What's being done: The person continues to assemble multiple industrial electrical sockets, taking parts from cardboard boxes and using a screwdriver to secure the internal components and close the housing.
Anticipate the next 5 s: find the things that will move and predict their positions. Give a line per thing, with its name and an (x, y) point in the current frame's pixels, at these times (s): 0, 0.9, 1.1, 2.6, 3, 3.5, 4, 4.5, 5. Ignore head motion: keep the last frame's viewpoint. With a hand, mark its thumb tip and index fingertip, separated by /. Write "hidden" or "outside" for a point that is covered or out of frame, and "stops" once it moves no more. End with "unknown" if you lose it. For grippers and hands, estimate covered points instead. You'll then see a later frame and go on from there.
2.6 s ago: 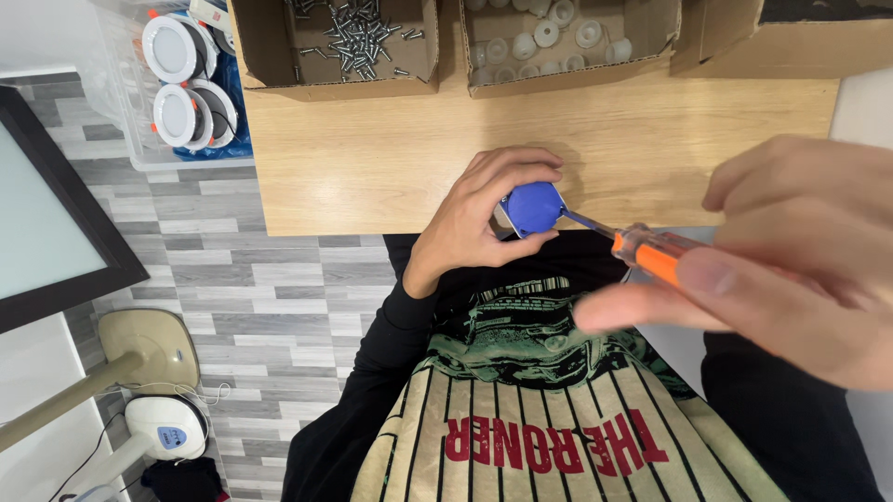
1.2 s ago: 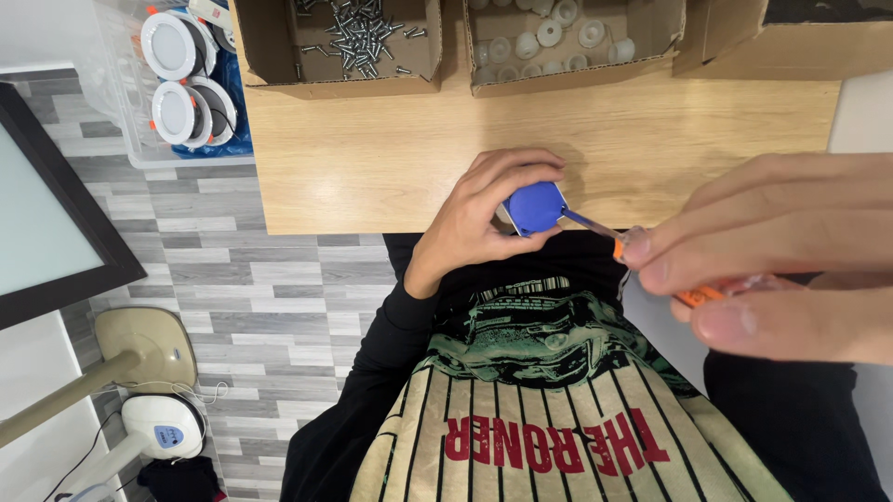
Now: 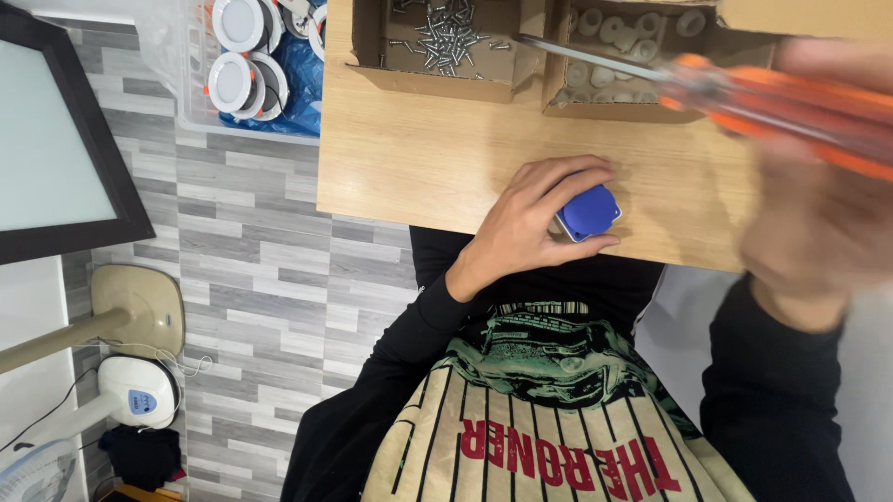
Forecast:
orange-handled screwdriver: (712, 91) (617, 38) (660, 49) (738, 241) (751, 244) (782, 278) (796, 260) (786, 233) (758, 244)
small silver screw: hidden (489, 31) (504, 23) (520, 211) (536, 223) (573, 272) (597, 241) (610, 226) (607, 228)
left hand: (619, 242)/(611, 177) (621, 248)/(616, 178) (622, 250)/(617, 177) (521, 218)/(517, 206) (533, 236)/(530, 222) (567, 248)/(601, 201) (574, 237)/(596, 182) (575, 245)/(604, 184) (582, 253)/(605, 185)
right hand: (784, 128)/(796, 69) (627, 56)/(697, 11) (684, 67)/(777, 34) (864, 263)/outside (887, 267)/(846, 226) outside/(886, 236) outside outside/(860, 180) (755, 275)/(760, 214)

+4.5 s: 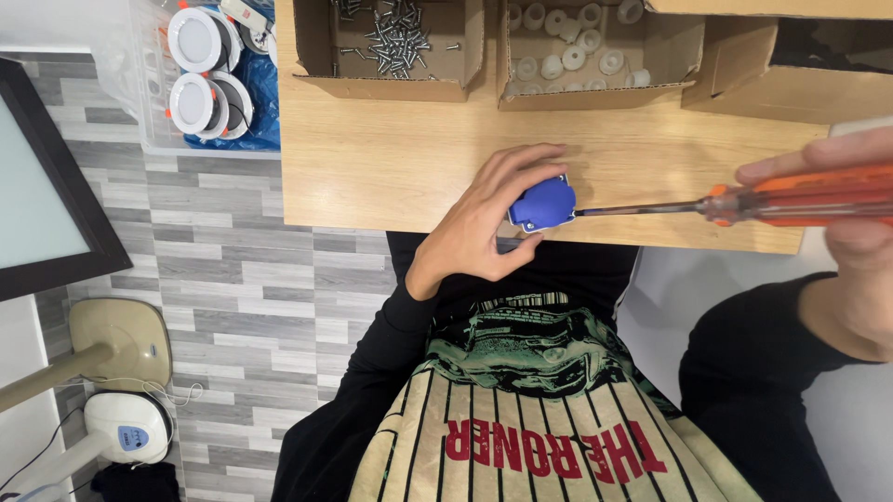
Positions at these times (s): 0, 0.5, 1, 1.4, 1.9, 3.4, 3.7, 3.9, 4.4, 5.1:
orange-handled screwdriver: (739, 204) (717, 217) (708, 224) (707, 242) (703, 237) (691, 243) (679, 243) (684, 252) (680, 239) (665, 244)
right hand: (848, 220)/(802, 146) (718, 249)/(716, 188) (694, 253)/(768, 240) (726, 278)/(694, 228) (750, 234)/(720, 214) (687, 279)/(741, 228) (638, 306)/(737, 225) (742, 291)/(645, 226) (651, 254)/(742, 207) (705, 256)/(673, 250)

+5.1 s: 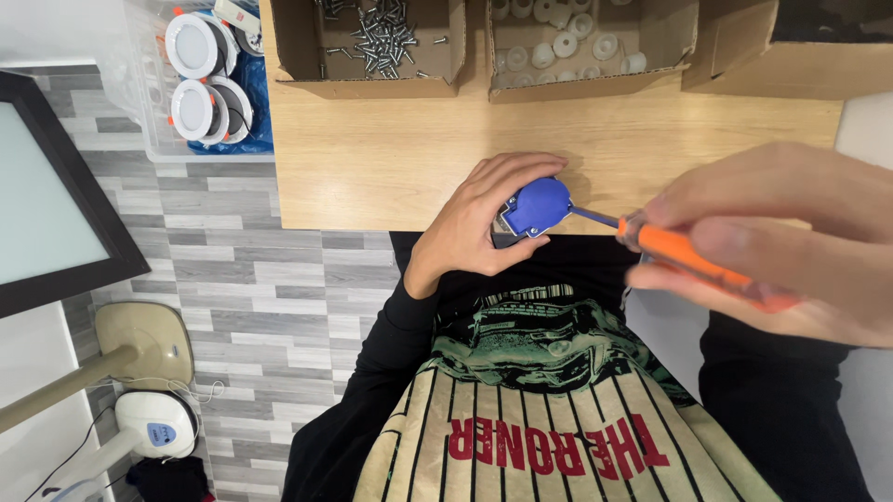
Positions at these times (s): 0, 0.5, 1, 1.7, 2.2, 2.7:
right hand: (696, 252)/(664, 246) (593, 290)/(682, 215) (659, 268)/(646, 198) (675, 266)/(666, 205) (690, 266)/(699, 239) (645, 267)/(749, 236)

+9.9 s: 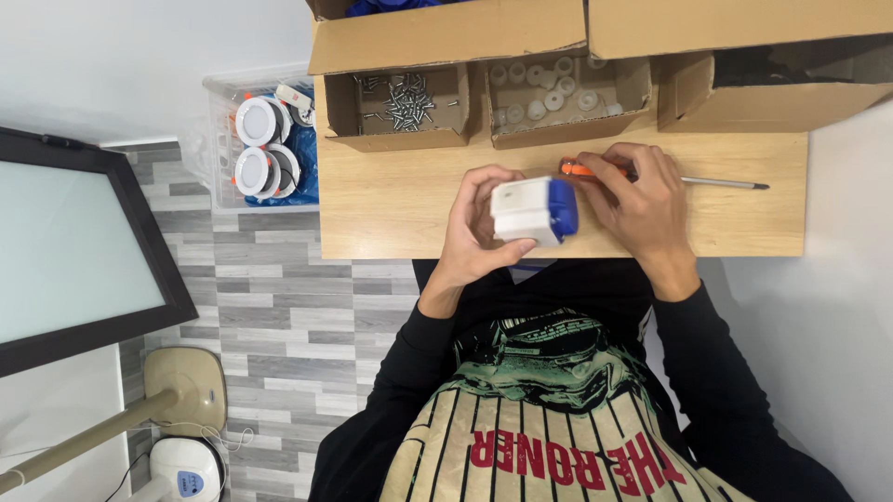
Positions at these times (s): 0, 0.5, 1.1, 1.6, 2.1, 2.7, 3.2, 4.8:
white socket housing with blue lid: (533, 211) (539, 213) (537, 220) (540, 226) (513, 198) (471, 207) (262, 181) hidden
left hand: (533, 244)/(506, 174) (536, 250)/(519, 175) (537, 256)/(525, 178) (540, 263)/(534, 181) (481, 192)/(529, 185) (447, 200)/(481, 174) (226, 176)/(244, 153) outside
right hand: (579, 173)/(584, 158) (582, 174)/(585, 158) (583, 176)/(585, 159) (580, 176)/(584, 159) (576, 176)/(585, 161) (571, 175)/(583, 162) (570, 174)/(581, 163) (560, 189)/(572, 157)

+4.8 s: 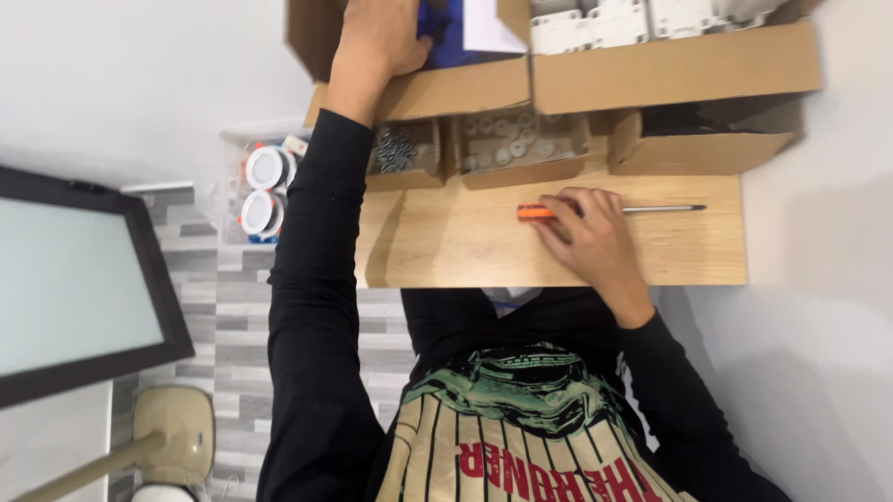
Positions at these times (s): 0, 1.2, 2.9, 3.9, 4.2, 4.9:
blue socket cover with black insert: hidden (490, 247) (524, 255) (524, 244) stops
black rubber gasket: hidden hidden (697, 174) (532, 254) (527, 248) (527, 246)
left hand: (425, 38)/(412, 5) (512, 276)/(502, 226) (542, 291)/(518, 234) (514, 260)/(520, 260) stops
right hand: (536, 227)/(544, 198) (686, 91)/(717, 85) (748, 188)/(759, 177) (549, 263)/(545, 262) (542, 254)/(539, 254) (539, 251)/(535, 252)

